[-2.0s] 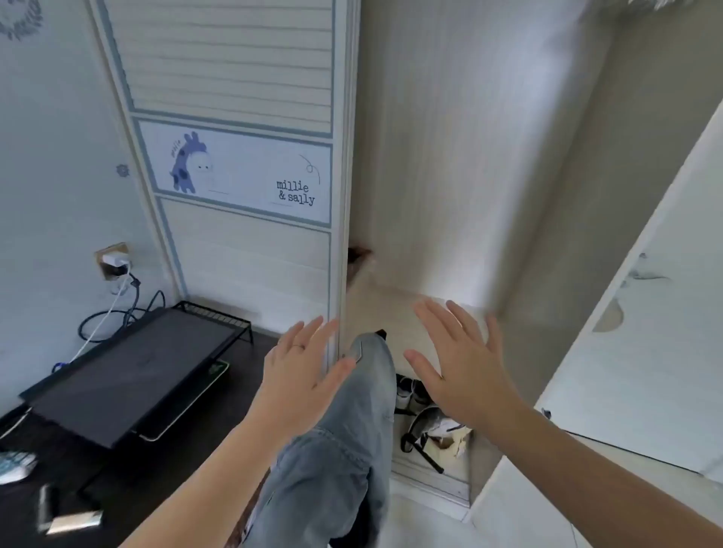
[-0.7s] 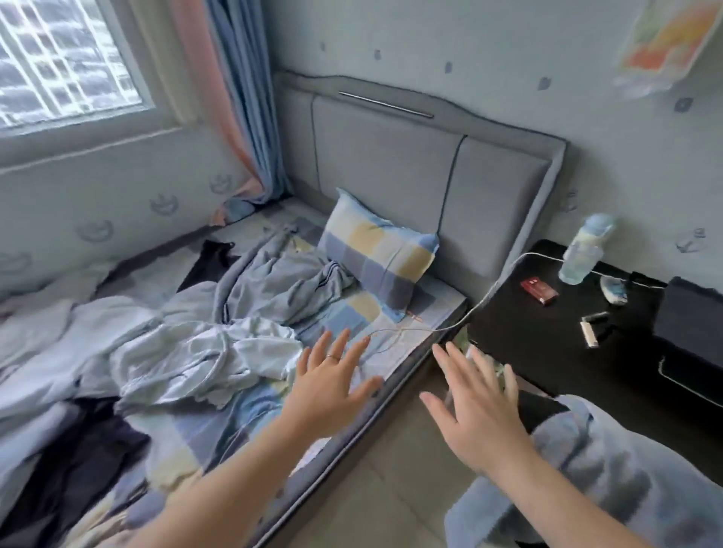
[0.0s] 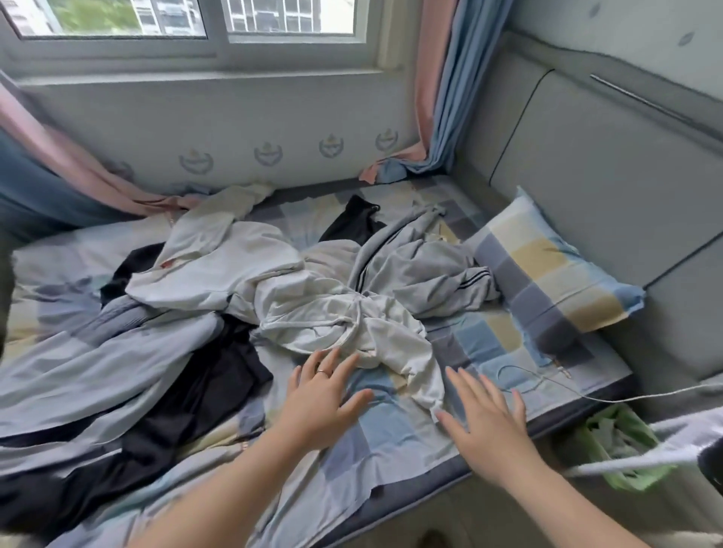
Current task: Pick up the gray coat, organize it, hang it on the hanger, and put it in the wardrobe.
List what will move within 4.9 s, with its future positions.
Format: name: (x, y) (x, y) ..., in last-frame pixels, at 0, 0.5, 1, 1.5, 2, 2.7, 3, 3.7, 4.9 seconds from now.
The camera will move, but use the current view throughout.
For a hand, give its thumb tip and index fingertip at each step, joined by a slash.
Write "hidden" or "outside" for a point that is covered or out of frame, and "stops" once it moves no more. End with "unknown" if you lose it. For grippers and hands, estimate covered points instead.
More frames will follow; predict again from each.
gray zip coat with navy stripes: (420, 275) (420, 275) (420, 275) (420, 275) (420, 275) (433, 274) (432, 284) (495, 271) (341, 327)
left hand: (368, 388)/(355, 349) (424, 319)/(405, 296) (519, 275)/(500, 259) (475, 257)/(467, 248) (438, 260)/(431, 249) (432, 264)/(429, 256) (426, 282)/(426, 281) (451, 285)/(459, 277) (330, 269)/(299, 266)
right hand: (438, 403)/(449, 362) (482, 328)/(486, 300) (562, 293)/(566, 274) (506, 275)/(515, 265) (457, 260)/(465, 250) (451, 268)/(455, 264) (460, 290)/(461, 285) (538, 283)/(546, 285) (315, 190)/(328, 188)

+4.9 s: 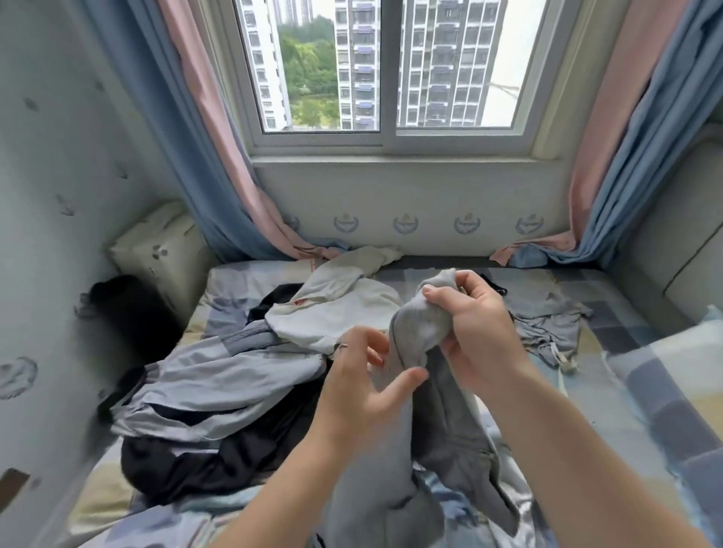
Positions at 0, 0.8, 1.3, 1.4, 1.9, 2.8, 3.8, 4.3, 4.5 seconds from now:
gray zip coat with navy stripes: (412, 435) (413, 400) (405, 436) (408, 447) (422, 405) (353, 412) (450, 483) (390, 496) (384, 501)
left hand: (418, 369)/(391, 354) (335, 262)/(364, 265) (372, 295)/(367, 322) (414, 349)/(388, 359) (371, 330)/(375, 362) (315, 274)/(334, 283) (463, 378)/(438, 397) (441, 397)/(441, 404) (426, 379)/(428, 385)
right hand: (423, 288)/(435, 290) (471, 286)/(475, 285) (418, 256)/(420, 276) (414, 249)/(412, 269) (456, 239)/(465, 220) (418, 395)/(420, 403) (442, 311)/(449, 319) (431, 314)/(433, 326) (420, 311)/(417, 324)

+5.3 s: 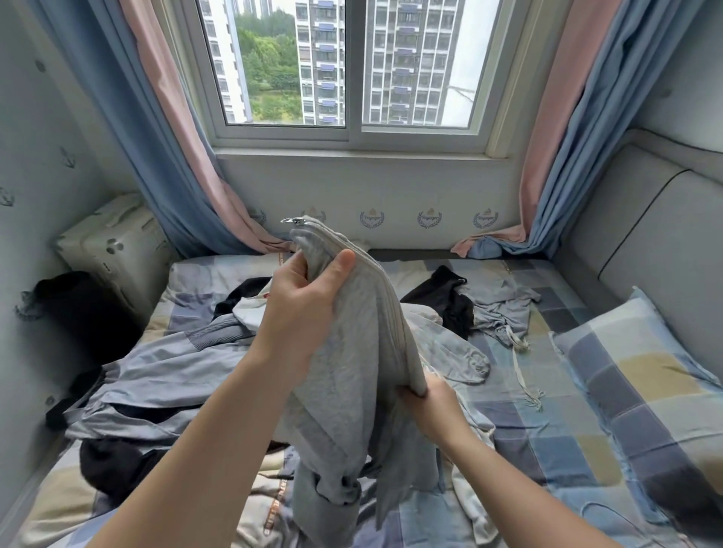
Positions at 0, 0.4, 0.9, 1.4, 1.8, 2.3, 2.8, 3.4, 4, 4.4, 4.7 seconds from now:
gray zip coat with navy stripes: (350, 379) (379, 421) (423, 443) (403, 424) (356, 459) (349, 439) (438, 427) (391, 404) (331, 449) (345, 454) (359, 453)
left hand: (348, 253)/(352, 258) (350, 334)/(327, 338) (424, 377)/(386, 351) (393, 344)/(388, 360) (329, 328)/(337, 342) (317, 329)/(328, 331) (432, 408)/(420, 400) (321, 308)/(340, 291) (369, 341)/(370, 352) (329, 367)/(341, 358) (322, 389)/(336, 384)
right hand: (399, 394)/(395, 386) (408, 347)/(417, 363) (430, 277)/(427, 320) (419, 276)/(405, 269) (367, 375)/(373, 332) (421, 375)/(420, 385) (438, 280)/(436, 290) (475, 299)/(482, 301) (347, 386)/(356, 353) (396, 353)/(388, 355) (425, 344)/(426, 349)

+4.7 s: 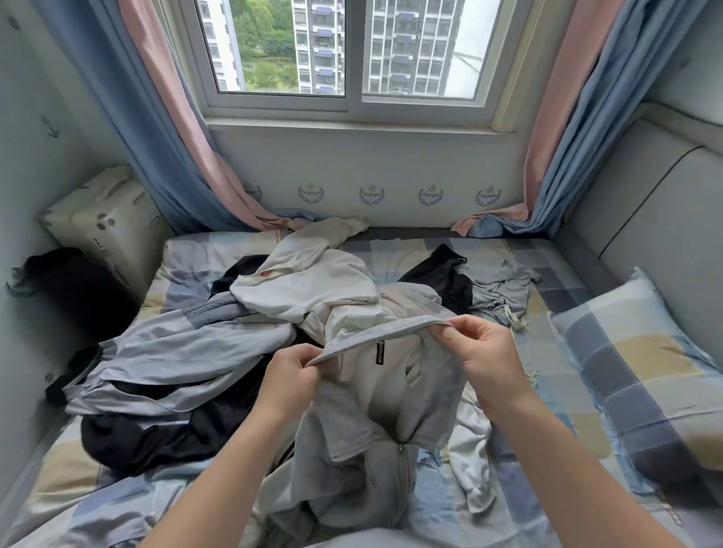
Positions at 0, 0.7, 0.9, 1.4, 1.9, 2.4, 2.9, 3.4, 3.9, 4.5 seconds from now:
gray zip coat with navy stripes: (361, 435) (380, 451) (409, 465) (539, 525) outside hidden hidden hidden hidden hidden
left hand: (323, 370)/(338, 366) (335, 343)/(347, 360) (390, 403)/(384, 389) (541, 414)/(554, 450) outside unknown
right hand: (430, 327)/(431, 331) (456, 342)/(419, 350) (487, 362)/(458, 367) outside/(666, 509) outside unknown

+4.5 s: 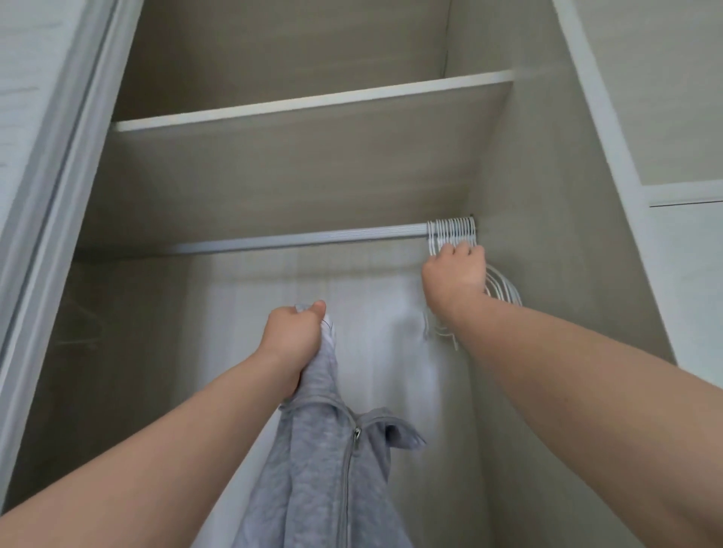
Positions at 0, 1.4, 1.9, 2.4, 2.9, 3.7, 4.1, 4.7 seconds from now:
gray zip coat with navy stripes: (322, 463) outside hidden hidden hidden hidden hidden hidden
white wire hanger: (433, 282) (581, 353) hidden hidden hidden hidden hidden hidden
left hand: (322, 304)/(325, 323) (330, 381)/(340, 400) outside unknown
right hand: (442, 276)/(441, 261) outside unknown

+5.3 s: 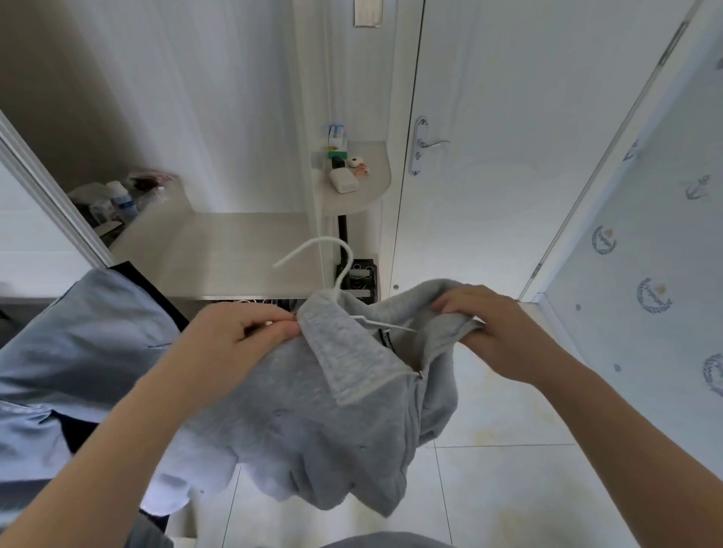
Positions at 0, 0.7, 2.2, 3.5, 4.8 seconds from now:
gray zip coat with navy stripes: (333, 401) (374, 420) (385, 417) (215, 245) outside
white wire hanger: (350, 316) (408, 316) (375, 295) (195, 122) outside
left hand: (299, 326)/(311, 330) (273, 299)/(289, 301) (317, 285)/(327, 282) (183, 198)/(186, 181) outside
right hand: (449, 327)/(436, 319) (401, 323)/(394, 323) (360, 296)/(378, 319) (233, 166)/(216, 166) outside

